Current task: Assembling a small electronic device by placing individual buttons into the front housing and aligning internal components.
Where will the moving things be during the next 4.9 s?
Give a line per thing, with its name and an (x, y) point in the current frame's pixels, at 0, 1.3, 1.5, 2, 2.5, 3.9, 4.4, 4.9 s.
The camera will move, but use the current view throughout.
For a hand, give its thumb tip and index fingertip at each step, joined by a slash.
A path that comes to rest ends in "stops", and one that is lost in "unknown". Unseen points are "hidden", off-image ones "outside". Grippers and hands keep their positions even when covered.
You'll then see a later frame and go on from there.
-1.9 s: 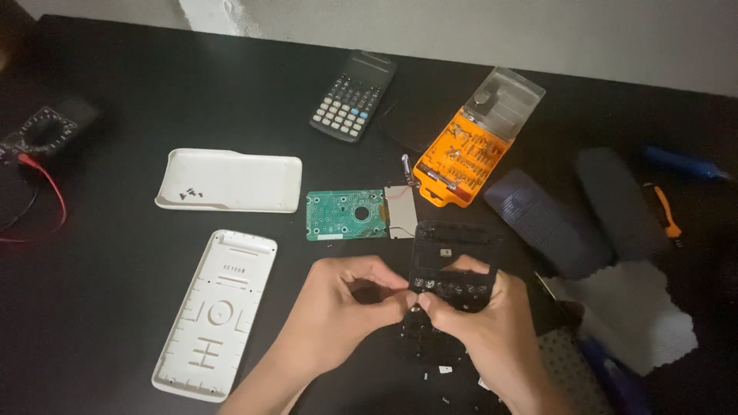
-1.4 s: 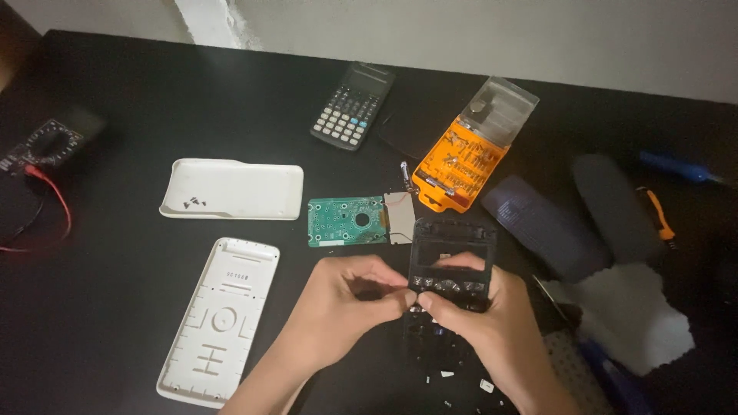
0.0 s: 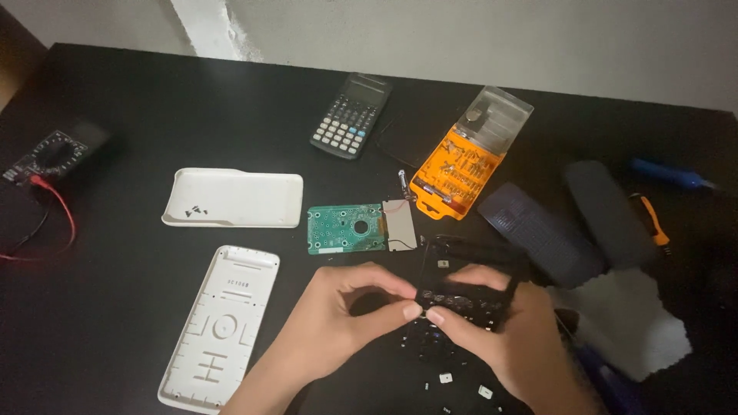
black calculator front housing: (459, 307) (429, 284) (422, 291) (427, 290) (431, 293) (432, 285) (440, 292) (437, 294)
small black calculator button: (423, 311) (409, 284) (409, 287) (413, 287) (414, 293) hidden hidden hidden
left hand: (417, 307)/(420, 300) (400, 279)/(406, 279) (405, 283)/(412, 286) (404, 285)/(410, 280) (409, 292)/(415, 277) (395, 279)/(399, 265) (401, 287)/(408, 270) (406, 287)/(415, 270)
right hand: (433, 316)/(441, 293) (414, 289)/(422, 275) (414, 287)/(416, 278) (420, 288)/(423, 278) (427, 286)/(422, 286) (475, 301)/(462, 267) (476, 271)/(473, 260) (473, 275)/(472, 260)

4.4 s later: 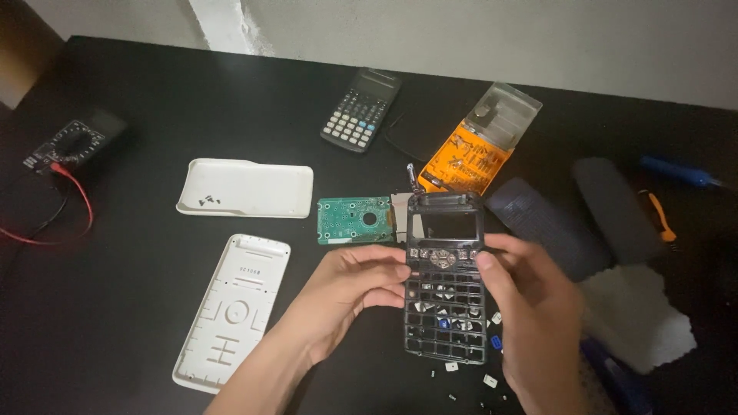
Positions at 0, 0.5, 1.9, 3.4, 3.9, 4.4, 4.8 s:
black calculator front housing: (445, 279) (443, 280) (443, 262) (446, 282) (442, 287) stops
small black calculator button: hidden hidden (424, 276) (422, 281) (417, 288) (442, 281) (418, 286)
right hand: (481, 258)/(478, 248) (478, 263)/(478, 248) (433, 275)/(435, 267) (426, 280)/(432, 271) (419, 290)/(423, 286) (444, 287)/(450, 278) (426, 286)/(420, 277)

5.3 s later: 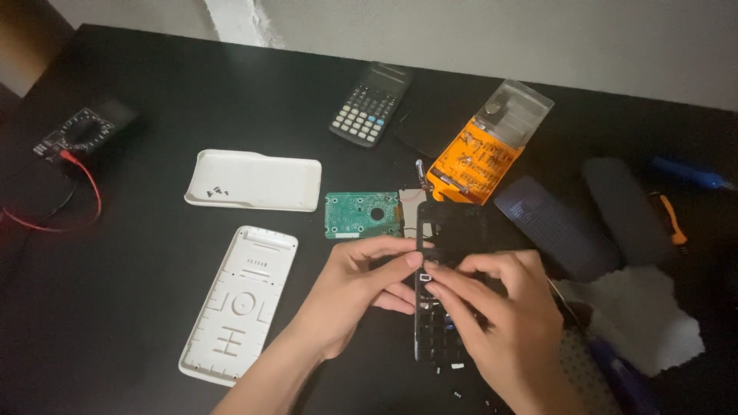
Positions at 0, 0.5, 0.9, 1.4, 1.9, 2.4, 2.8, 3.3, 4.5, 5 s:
black calculator front housing: (451, 284) (450, 282) (450, 282) (446, 284) (449, 284) (453, 282) (444, 280) (443, 280) (445, 269) (450, 270)
left hand: (419, 257)/(426, 246) (418, 255)/(426, 246) (417, 255)/(421, 249) (414, 253)/(418, 252) (425, 269)/(421, 252) (426, 274)/(433, 250) (412, 269)/(420, 247) (412, 266)/(417, 258) (420, 267)/(418, 245) (420, 264)/(421, 244)
right hand: (432, 276)/(432, 261) (434, 278)/(432, 273) (440, 282)/(430, 269) (440, 286)/(427, 270) (444, 289)/(429, 270) (466, 263)/(462, 229) (469, 263)/(461, 242) (457, 270)/(451, 256) (431, 274)/(434, 262) (431, 278)/(437, 273)

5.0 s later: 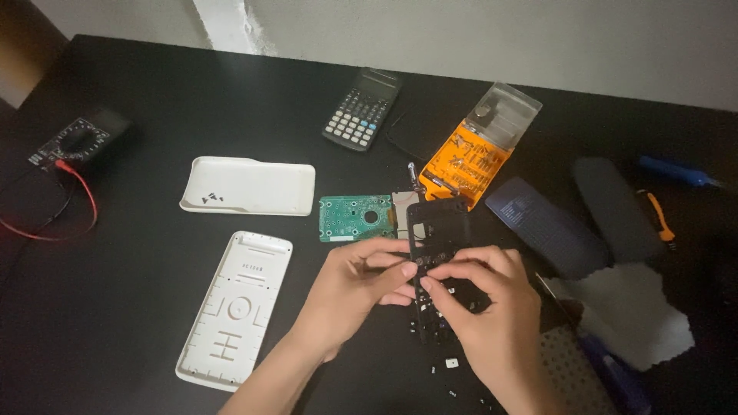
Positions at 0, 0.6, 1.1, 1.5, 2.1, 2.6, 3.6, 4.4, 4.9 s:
black calculator front housing: (445, 272) (446, 270) (440, 267) (439, 265) (442, 269) (436, 267) (434, 272) (413, 276) (418, 282)
small black calculator button: (424, 276) (428, 281) (456, 279) (452, 280) (514, 258) (492, 254) hidden (436, 267) (395, 285)
left hand: (415, 267)/(417, 247) (418, 271)/(419, 252) (414, 267)/(414, 252) (412, 265)/(411, 250) (412, 270)/(414, 253) (411, 261)/(413, 250) (400, 265)/(409, 239) (383, 250)/(395, 247) (391, 254)/(404, 248)
right hand: (427, 281)/(433, 276) (432, 286)/(436, 283) (456, 285)/(466, 288) (457, 285)/(447, 271) (511, 262)/(508, 248) (495, 254)/(485, 245) (504, 247)/(498, 230) (437, 274)/(443, 264) (397, 287)/(401, 276)

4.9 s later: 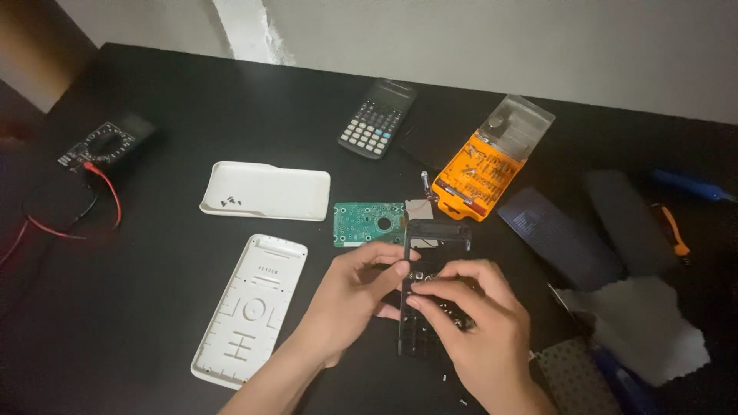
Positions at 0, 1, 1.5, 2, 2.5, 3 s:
black calculator front housing: (434, 290) (434, 293) (436, 295) (438, 295) (438, 297) (441, 303)
right hand: (412, 295)/(417, 284) (414, 295)/(413, 284) (415, 297)/(418, 289) (421, 296)/(421, 289) (425, 298)/(432, 292) (418, 298)/(420, 290)

